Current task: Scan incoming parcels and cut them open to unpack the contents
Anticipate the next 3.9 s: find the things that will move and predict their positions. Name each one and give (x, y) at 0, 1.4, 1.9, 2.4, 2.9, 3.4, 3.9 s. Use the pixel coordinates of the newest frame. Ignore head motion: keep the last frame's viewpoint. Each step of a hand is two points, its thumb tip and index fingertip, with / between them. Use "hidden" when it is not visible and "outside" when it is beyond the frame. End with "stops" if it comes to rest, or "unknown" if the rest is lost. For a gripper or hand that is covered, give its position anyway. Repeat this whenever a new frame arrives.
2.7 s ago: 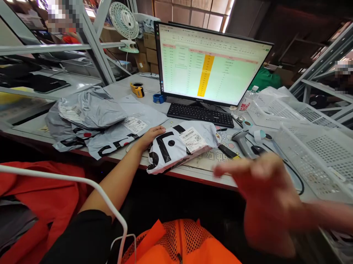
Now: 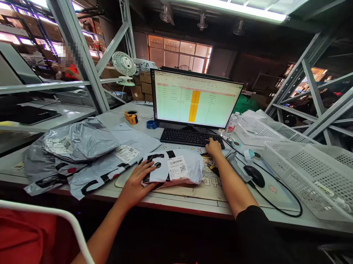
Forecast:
gray mailer with black logo and white label: (172, 168) (166, 159) (178, 169) (182, 171) (178, 181) (165, 201) (185, 254)
shrink-wrapped white box: hidden hidden hidden hidden (182, 188) (179, 249) outside
yellow and black utility knife: (215, 169) (174, 151) (226, 181) (227, 183) stops
left hand: (157, 181)/(157, 167) (152, 167)/(150, 181) (166, 178)/(161, 193) (191, 176)/(190, 169) (178, 226)/(175, 233) (155, 231)/(164, 211) (169, 254)/outside
right hand: (207, 145)/(210, 140) (181, 156)/(174, 150) (230, 186)/(224, 176) (197, 157)/(193, 151) (175, 160)/(175, 152) (177, 204)/(178, 185) (196, 261)/(188, 230)

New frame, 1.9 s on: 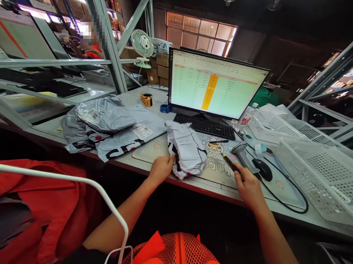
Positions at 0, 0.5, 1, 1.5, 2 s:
gray mailer with black logo and white label: (186, 150) (190, 152) (186, 161) (173, 174) (187, 217)
shrink-wrapped white box: hidden hidden (188, 166) (182, 212) (161, 238)
left hand: (175, 156)/(170, 168) (199, 158)/(198, 152) (183, 196)/(179, 201) (163, 195)/(171, 183) (174, 213)/(170, 224)
right hand: (235, 172)/(230, 163) (206, 141)/(202, 135) (185, 142)/(184, 134) (184, 177)/(186, 162) (196, 224)/(190, 202)

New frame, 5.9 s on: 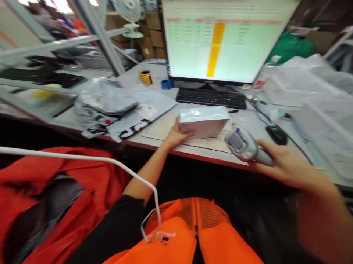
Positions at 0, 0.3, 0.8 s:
gray handheld barcode scanner: (247, 148) (251, 142) (254, 118)
right hand: (254, 165)/(251, 153) (253, 156)/(251, 146) (250, 124)/(260, 117)

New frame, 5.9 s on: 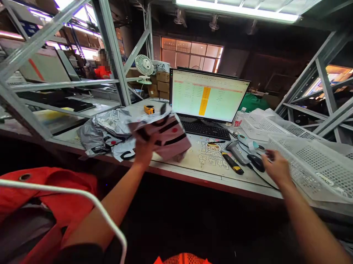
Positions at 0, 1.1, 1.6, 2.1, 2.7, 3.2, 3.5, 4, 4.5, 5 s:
gray mailer with red and white label: (164, 136) (190, 154) (190, 155) (187, 153) (187, 152) (188, 153) (189, 154) (193, 140) (184, 145) (182, 152)
gray handheld barcode scanner: (237, 152) (228, 131) (222, 136) (230, 144) (239, 152) stops
yellow and black utility knife: (232, 164) (232, 164) (232, 164) (232, 164) (232, 164) (232, 164) (232, 164) (228, 159) (230, 148) (184, 150)
left hand: (161, 131)/(154, 126) (182, 158)/(176, 144) (181, 159)/(175, 144) (181, 159)/(173, 145) (180, 158)/(171, 145) (180, 159)/(171, 146) (179, 160)/(174, 147) (171, 139)/(171, 143) (164, 142)/(165, 149) (169, 142)/(167, 151)
right hand: (257, 153)/(260, 149) (228, 138)/(235, 144) (221, 143)/(226, 144) unknown

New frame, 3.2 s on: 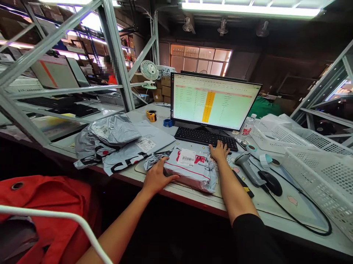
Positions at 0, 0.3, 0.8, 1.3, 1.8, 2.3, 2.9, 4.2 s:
gray mailer with red and white label: (188, 168) (187, 169) (192, 155) (182, 159) (180, 168) (181, 169) (182, 176) (184, 171)
yellow and black utility knife: (245, 186) (245, 186) (234, 179) (236, 167) (177, 172) (235, 161) (237, 179) (237, 179)
left hand: (177, 175)/(168, 159) (176, 177)/(172, 160) (166, 153)/(167, 157) (160, 155)/(161, 163) (165, 155)/(163, 165) (167, 157)/(163, 167) (192, 160)/(185, 147) (188, 157)/(183, 148)
right hand: (211, 144)/(218, 141) (215, 144)/(222, 140) (230, 176)/(235, 169) (238, 168)/(238, 162) (182, 169)/(182, 169) (234, 161)/(235, 161) (194, 165)/(193, 157) (190, 163)/(189, 163)

